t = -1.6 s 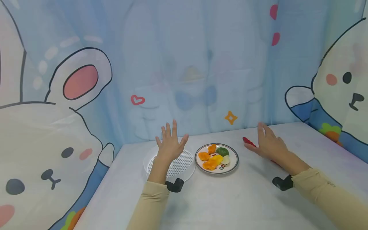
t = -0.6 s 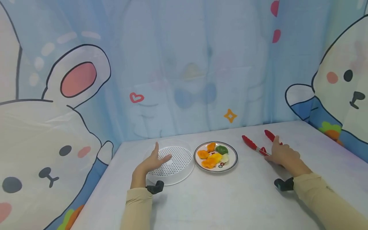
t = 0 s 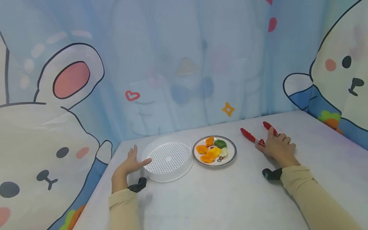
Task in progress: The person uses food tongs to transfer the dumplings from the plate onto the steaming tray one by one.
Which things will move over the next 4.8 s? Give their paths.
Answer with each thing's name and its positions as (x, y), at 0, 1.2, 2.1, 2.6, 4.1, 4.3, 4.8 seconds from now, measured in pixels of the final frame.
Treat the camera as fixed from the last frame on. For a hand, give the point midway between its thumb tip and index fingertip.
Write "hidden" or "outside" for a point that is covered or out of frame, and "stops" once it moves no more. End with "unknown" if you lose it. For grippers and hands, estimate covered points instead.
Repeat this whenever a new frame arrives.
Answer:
red food tongs: (266, 139) (255, 132) (246, 148) (246, 148) (245, 148) (243, 148) (238, 146)
left hand: (155, 151) (160, 160) (159, 160) unknown
right hand: (273, 138) (266, 132) (258, 143) (257, 144) (258, 145) (258, 145) (256, 141)

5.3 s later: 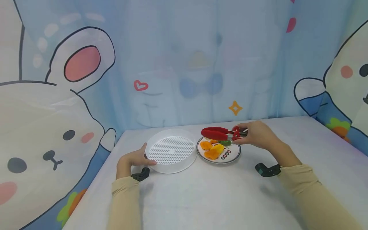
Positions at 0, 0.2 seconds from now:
red food tongs: (232, 134) (209, 134)
right hand: (242, 136) (223, 137)

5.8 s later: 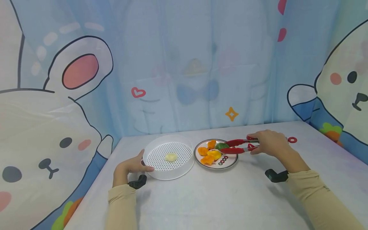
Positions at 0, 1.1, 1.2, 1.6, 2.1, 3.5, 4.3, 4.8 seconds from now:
red food tongs: (251, 144) (202, 136) (196, 137) (186, 141) (183, 144) (191, 137) (247, 143) (244, 148)
green dumpling: (222, 146) (175, 139) (169, 141) (163, 150) (162, 155) (165, 160) stops
right hand: (258, 145) (211, 136) (205, 137) (194, 142) (191, 146) (200, 136) (252, 143) (250, 148)

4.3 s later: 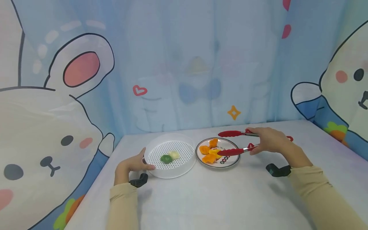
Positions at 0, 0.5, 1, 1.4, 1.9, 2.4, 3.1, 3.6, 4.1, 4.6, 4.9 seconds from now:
red food tongs: (250, 141) (247, 146) (246, 147) (247, 146) (249, 142) (235, 134) (202, 132) (188, 140) (188, 143) stops
yellow dumpling: (215, 153) (215, 153) (217, 151) (218, 150) (219, 146) (205, 136) (178, 135) (166, 148) (168, 152) stops
right hand: (255, 141) (253, 147) (252, 147) (253, 145) (256, 142) (244, 135) (210, 132) (196, 140) (196, 143) stops

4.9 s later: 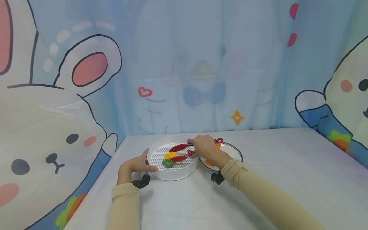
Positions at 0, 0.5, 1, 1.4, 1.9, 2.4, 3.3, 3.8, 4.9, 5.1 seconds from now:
red food tongs: (192, 148) (196, 143) (215, 140) (229, 143) (232, 150) stops
orange dumpling: (212, 161) (212, 161) (212, 161) (212, 161) (212, 161) (212, 161) (214, 157) (214, 156) stops
right hand: (200, 149) (205, 142) (224, 140) (237, 143) (240, 149) (241, 149) (241, 150) (242, 149) (241, 150) (239, 151)

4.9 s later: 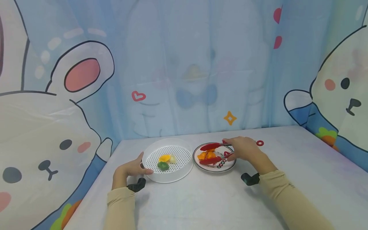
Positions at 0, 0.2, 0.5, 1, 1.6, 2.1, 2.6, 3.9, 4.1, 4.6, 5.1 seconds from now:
red food tongs: (227, 149) (225, 150) (225, 149) (226, 149) (217, 144) (196, 149) (191, 151) (189, 155) (191, 154) (197, 152) (211, 140)
orange dumpling: (202, 156) (202, 156) (203, 154) (203, 152) (193, 144) (176, 156) (171, 160) (170, 167) stops
orange dumpling: (210, 155) (210, 155) (211, 156) (212, 159) (218, 160) stops
right hand: (234, 150) (233, 150) (233, 149) (235, 148) (226, 144) (204, 149) (198, 152) (198, 155) (199, 154) (205, 151) (220, 141)

